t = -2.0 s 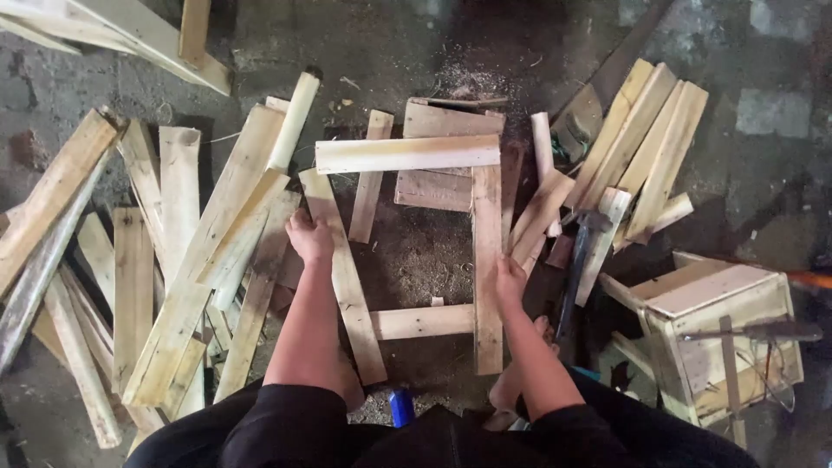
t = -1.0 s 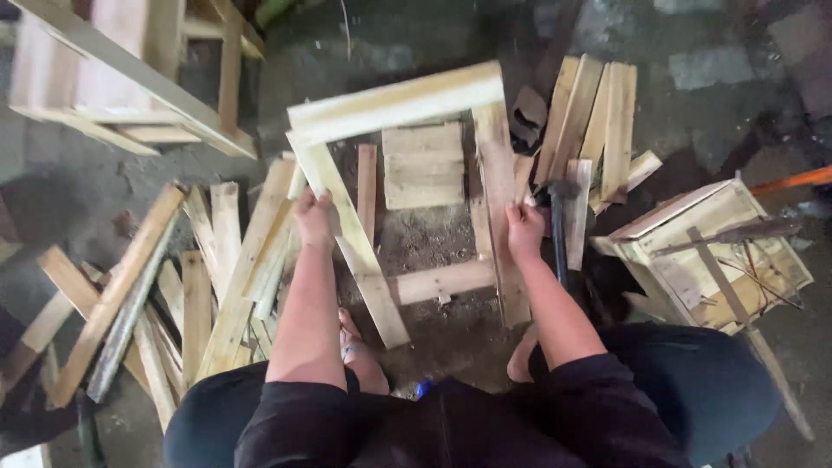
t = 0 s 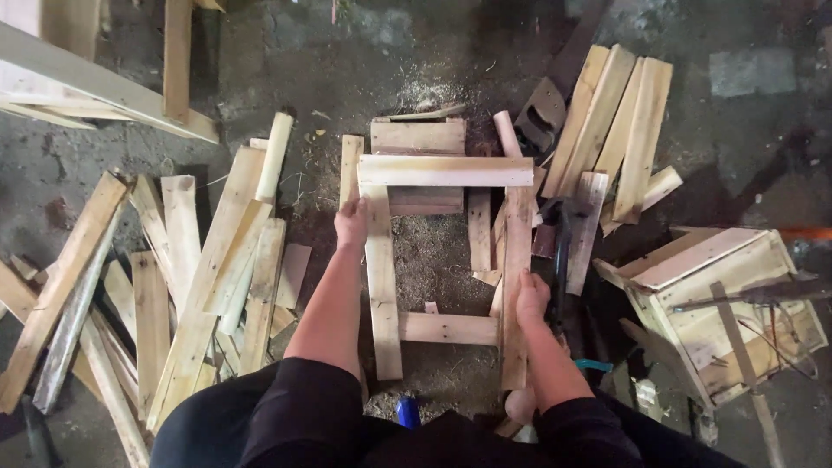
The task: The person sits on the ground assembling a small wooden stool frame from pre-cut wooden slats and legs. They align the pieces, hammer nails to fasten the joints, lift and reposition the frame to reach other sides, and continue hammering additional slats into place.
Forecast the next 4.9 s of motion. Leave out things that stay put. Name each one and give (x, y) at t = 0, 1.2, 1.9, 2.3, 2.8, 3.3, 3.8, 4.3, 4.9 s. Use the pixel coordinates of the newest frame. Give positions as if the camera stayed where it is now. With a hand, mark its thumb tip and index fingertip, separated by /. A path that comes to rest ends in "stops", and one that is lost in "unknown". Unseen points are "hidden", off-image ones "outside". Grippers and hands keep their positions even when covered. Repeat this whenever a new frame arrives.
short wooden slat: (351, 175) (351, 175) (351, 175) (351, 175) (351, 175) (351, 175) (351, 175) (351, 175) (308, 167)
left hand: (363, 202)/(360, 201) (379, 193)/(353, 161) (381, 195)/(360, 163) (377, 186)/(366, 173) (381, 185)/(370, 176) (379, 189)/(370, 185) (378, 185)/(371, 183) (327, 211)/(320, 210) (303, 209)/(273, 189)
right hand: (525, 272)/(521, 286) (499, 223)/(521, 205) (425, 187)/(401, 164) (423, 184)/(401, 162) (424, 187)/(403, 161) (447, 226)/(440, 220) (402, 202)/(386, 176) (412, 209)/(390, 181) (415, 207)/(389, 179)

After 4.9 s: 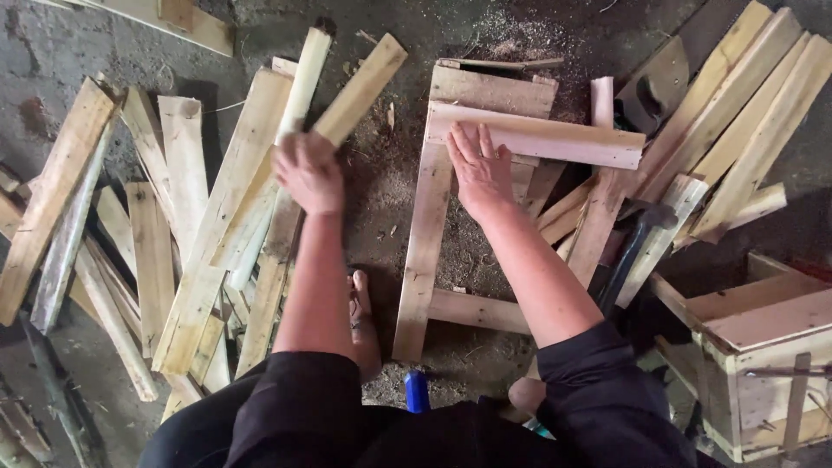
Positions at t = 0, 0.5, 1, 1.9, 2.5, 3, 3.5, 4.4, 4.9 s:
wooden stool frame: (536, 138) (532, 135) (548, 150) (578, 125) (557, 113) (588, 130) (548, 141) (551, 156) (551, 156)
short wooden slat: (348, 107) (332, 98) stops
left hand: (336, 158)/(302, 131) (383, 203)/(364, 170) (413, 190)/(399, 137) unknown
right hand: (475, 179)/(449, 139) (474, 177)/(449, 138) (472, 180)/(458, 153) (476, 174)/(460, 117) (455, 147)/(450, 98) (474, 147)/(462, 134) (627, 231)/(625, 177) (781, 400)/(787, 394) (770, 391)/(788, 388)

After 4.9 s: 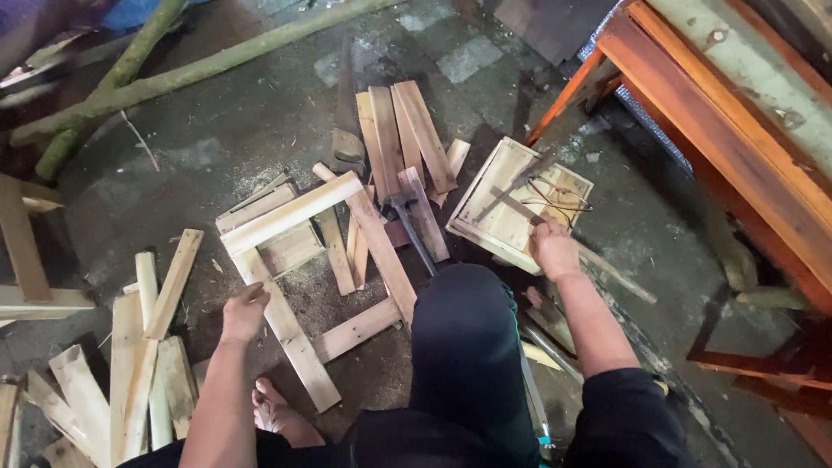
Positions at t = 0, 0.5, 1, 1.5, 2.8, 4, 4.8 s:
small metal nail: hidden hidden (374, 207) (329, 241) (264, 246) (269, 238) (268, 236)
left hand: (267, 297)/(262, 287) (270, 259)/(276, 251) (255, 287)/(253, 285) (263, 266)/(257, 272) (269, 264)/(257, 260) (279, 264)/(251, 256) (280, 267)/(252, 259)
right hand: (532, 239)/(539, 231) (521, 220)/(521, 216) (379, 207)/(375, 203) (333, 242)/(329, 238) (264, 247)/(265, 245) (268, 238)/(271, 237) (267, 237)/(269, 237)

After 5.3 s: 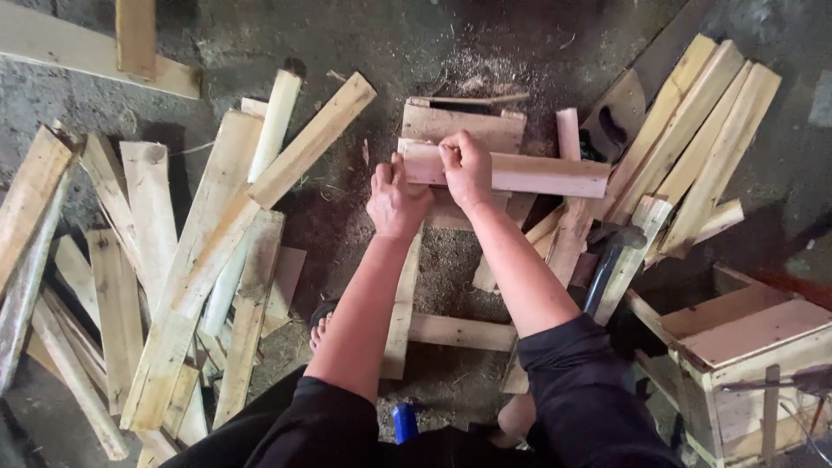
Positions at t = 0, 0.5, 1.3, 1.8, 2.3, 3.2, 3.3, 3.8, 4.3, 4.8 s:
small metal nail: (438, 147) (437, 150) (428, 156) (435, 145) (446, 145) (423, 160) (425, 157) (419, 160) (414, 164) hidden
left hand: (427, 194)/(397, 154) (424, 188)/(400, 157) (419, 181)/(414, 165) (415, 181)/(410, 160) (414, 182)/(409, 160) (418, 179)/(412, 160) (416, 178)/(413, 155) (419, 173)/(421, 163) (417, 169)/(418, 171) (418, 173)/(419, 173)
right hand: (439, 147)/(440, 149) (439, 152)/(442, 149) (428, 155)/(430, 154) (436, 148)/(440, 145) (450, 146)/(454, 148) (425, 161)/(427, 158) (430, 159)/(427, 157) (422, 165)/(422, 161) (418, 172)/(426, 164) (591, 288)/(615, 291)

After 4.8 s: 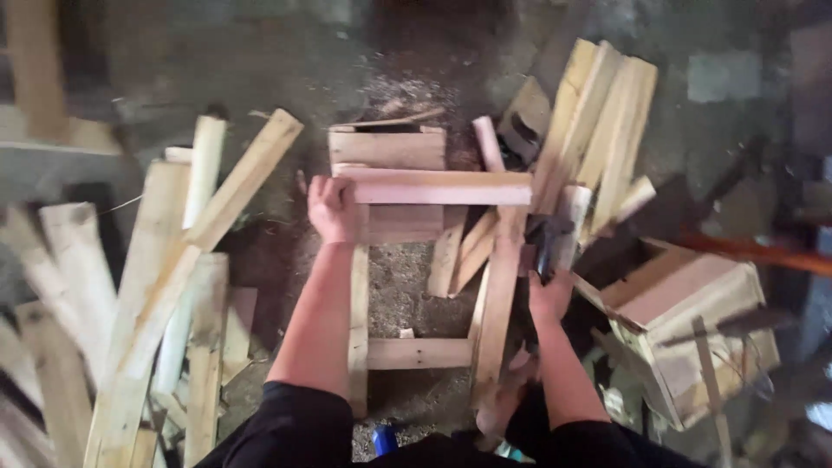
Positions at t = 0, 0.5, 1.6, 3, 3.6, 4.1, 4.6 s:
wooden stool frame: (434, 187) (441, 189) (441, 181) (443, 184) (452, 183) stops
claw hammer: (546, 254) (540, 236) (366, 210) (363, 210) (361, 216) (370, 210) (356, 216)
right hand: (534, 272)/(555, 271) (523, 246)/(525, 249) (389, 232)/(404, 230) (384, 230)/(400, 225) (388, 229)/(398, 228) (397, 226)/(407, 224) (385, 225)/(391, 217)

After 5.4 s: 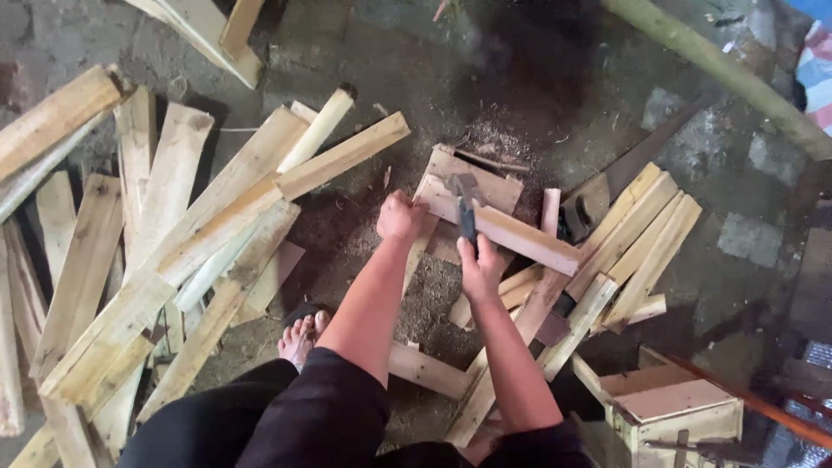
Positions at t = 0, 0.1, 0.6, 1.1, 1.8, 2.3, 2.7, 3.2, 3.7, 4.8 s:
claw hammer: (467, 216) (472, 221) (471, 231) (466, 232) (482, 227) (474, 229) (480, 235) (487, 243) (460, 229) (480, 221)
right hand: (457, 242)/(462, 241) (461, 244)/(468, 238) (462, 258)/(471, 251) (459, 257)/(465, 253) (470, 253)/(471, 255) (463, 255)/(468, 254) (471, 260)/(475, 255) (478, 265)/(478, 273) (449, 252)/(461, 247) (471, 247)/(476, 236)

